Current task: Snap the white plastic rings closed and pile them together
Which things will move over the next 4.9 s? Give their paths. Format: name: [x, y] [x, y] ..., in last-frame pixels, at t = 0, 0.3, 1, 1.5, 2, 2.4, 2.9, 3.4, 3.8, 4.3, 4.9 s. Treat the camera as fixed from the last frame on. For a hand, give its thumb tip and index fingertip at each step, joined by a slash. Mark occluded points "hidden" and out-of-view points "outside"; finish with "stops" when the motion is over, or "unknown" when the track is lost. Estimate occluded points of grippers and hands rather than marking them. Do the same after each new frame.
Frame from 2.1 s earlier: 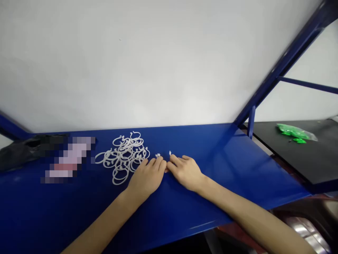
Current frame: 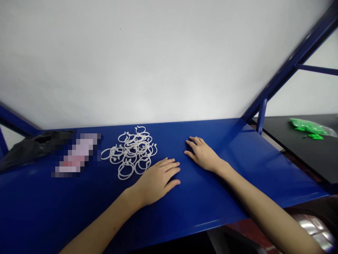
white plastic ring: hidden hidden hidden hidden hidden hidden [153, 153] [171, 162] [171, 165] [173, 168] [207, 141]
left hand: [179, 181]/[182, 170] [143, 156]/[156, 154] [150, 154]/[156, 154] [141, 163]/[152, 160] [148, 158]/[154, 154] [154, 157]/[156, 152] [152, 154]/[156, 148] [168, 159]/[167, 150] [170, 163]/[169, 168] [173, 167]/[166, 171] [163, 164]/[161, 170]
right hand: [186, 152]/[186, 141] [185, 152]/[186, 141] [185, 153]/[185, 142] [186, 153]/[186, 142] [186, 153]/[186, 142] [186, 153]/[186, 141] [184, 153]/[183, 143] [175, 165]/[172, 161] [175, 166]/[173, 167] [177, 164]/[171, 167] [207, 136]/[207, 137]

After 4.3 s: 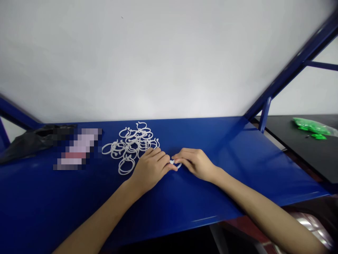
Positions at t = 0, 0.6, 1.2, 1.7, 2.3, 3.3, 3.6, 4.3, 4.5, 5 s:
white plastic ring: [175, 164] [209, 139] stops
white plastic ring: hidden [161, 159] [172, 155] [173, 161] [175, 157] [202, 138] stops
white plastic ring: hidden hidden hidden hidden hidden [158, 148] [173, 152] [174, 160] [174, 162] [174, 156]
left hand: [174, 163]/[167, 167] [164, 160]/[162, 166] [172, 161]/[171, 162] [168, 159]/[170, 164] [171, 159]/[171, 157] [160, 150]/[162, 138] [171, 160]/[174, 144] [170, 156]/[171, 158] [170, 159]/[172, 164] [171, 158]/[172, 154]
right hand: [178, 160]/[172, 163] [209, 133]/[209, 134] [176, 156]/[175, 158] [175, 162]/[172, 165] [178, 157]/[173, 158] [193, 138]/[192, 136] [174, 159]/[174, 157] [176, 159]/[175, 161] [175, 163]/[174, 166] [178, 155]/[175, 156]

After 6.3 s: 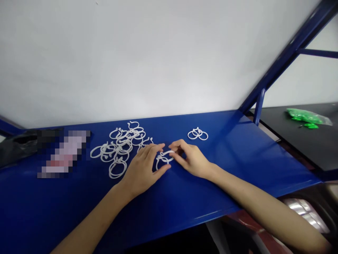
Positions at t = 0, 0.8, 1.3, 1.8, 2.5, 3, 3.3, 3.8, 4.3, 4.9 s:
white plastic ring: [168, 155] [172, 155] [167, 158] [172, 156] [191, 130] stops
white plastic ring: hidden hidden hidden hidden [138, 143] [165, 160] [167, 159] [169, 157] [201, 128] [200, 129]
white plastic ring: hidden hidden hidden hidden hidden [147, 144] [147, 144] [147, 144] [147, 144] [163, 147]
white plastic ring: [162, 162] [151, 162] hidden hidden [152, 163] stops
left hand: [167, 163]/[165, 147] [162, 158]/[162, 154] [161, 157]/[162, 161] [162, 155]/[165, 155] [143, 145]/[144, 144] [163, 157]/[165, 149] [162, 154]/[163, 161] [162, 157]/[163, 158] [145, 148]/[145, 147] [157, 154]/[161, 153]
right hand: [171, 155]/[170, 149] [174, 152]/[174, 152] [170, 158]/[173, 162] [173, 152]/[170, 153] [196, 126]/[196, 127] [168, 162]/[165, 158] [172, 158]/[168, 159] [171, 155]/[166, 156] [204, 125]/[202, 125] [180, 139]/[178, 136]

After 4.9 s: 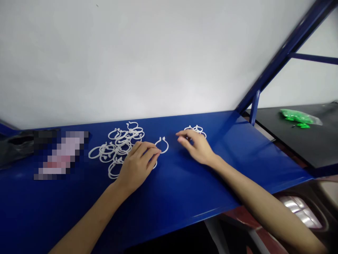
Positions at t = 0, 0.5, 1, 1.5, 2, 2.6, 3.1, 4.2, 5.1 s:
white plastic ring: [162, 146] [165, 154] [164, 160] [209, 130] [206, 133] stops
white plastic ring: [152, 163] [151, 163] [151, 162] [150, 162] [151, 159] [165, 159] [164, 158] [200, 136] [199, 138]
white plastic ring: hidden hidden hidden hidden hidden hidden hidden [136, 144] [165, 155]
left hand: [156, 153]/[160, 152] [160, 153]/[161, 149] [158, 156]/[162, 160] [145, 155]/[152, 148] [150, 152]/[150, 155] [162, 155]/[162, 155] [162, 154]/[163, 156] [139, 147]/[139, 144] [167, 163]/[168, 165]
right hand: [178, 138]/[176, 136] [171, 153]/[169, 152] [169, 164]/[165, 167] [211, 127]/[212, 128] [209, 126]/[209, 128] [167, 155]/[167, 156] [167, 155]/[167, 157] [201, 132]/[200, 131] [167, 155]/[169, 153]

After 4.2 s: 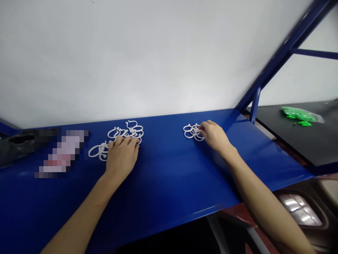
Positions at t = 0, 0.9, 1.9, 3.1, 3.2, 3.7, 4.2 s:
white plastic ring: [135, 143] [164, 154] [164, 159] [192, 120] [191, 120] [190, 125] [189, 124]
white plastic ring: hidden [169, 144] [169, 144] [166, 150] stops
left hand: [138, 145]/[139, 143] [166, 161]/[167, 163] [159, 156]/[162, 160] [164, 158]/[168, 152] [165, 158]/[167, 153] [165, 160]/[166, 155] [160, 150]/[162, 151]
right hand: [201, 131]/[199, 130] [166, 154]/[168, 151] [168, 156]/[169, 162] [196, 119]/[194, 118] [195, 120]/[194, 119] [195, 121]/[196, 121] [170, 155]/[165, 152]

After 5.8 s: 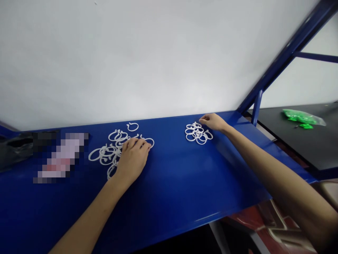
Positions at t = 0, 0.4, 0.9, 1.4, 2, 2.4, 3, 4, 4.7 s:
white plastic ring: [148, 143] [167, 151] [166, 160] [201, 129] [208, 130] [207, 130] [207, 130] [207, 130] hidden
white plastic ring: hidden [137, 141] [137, 141] [137, 140] [144, 143] [154, 145] [170, 156] [169, 165] [202, 129]
left hand: [149, 148]/[152, 148] [163, 159]/[168, 158] [163, 157]/[165, 158] [154, 147]/[150, 136] [145, 148]/[145, 147] [152, 150]/[152, 150] [170, 163]/[168, 166] [163, 162]/[168, 167] [147, 146]/[146, 140]
right hand: [200, 120]/[200, 122] [170, 149]/[169, 148] [170, 159]/[170, 164] [197, 128]/[194, 127] [210, 126]/[208, 127] [212, 121]/[210, 122] [170, 157]/[166, 149] [172, 165]/[170, 172] [205, 124]/[203, 125]

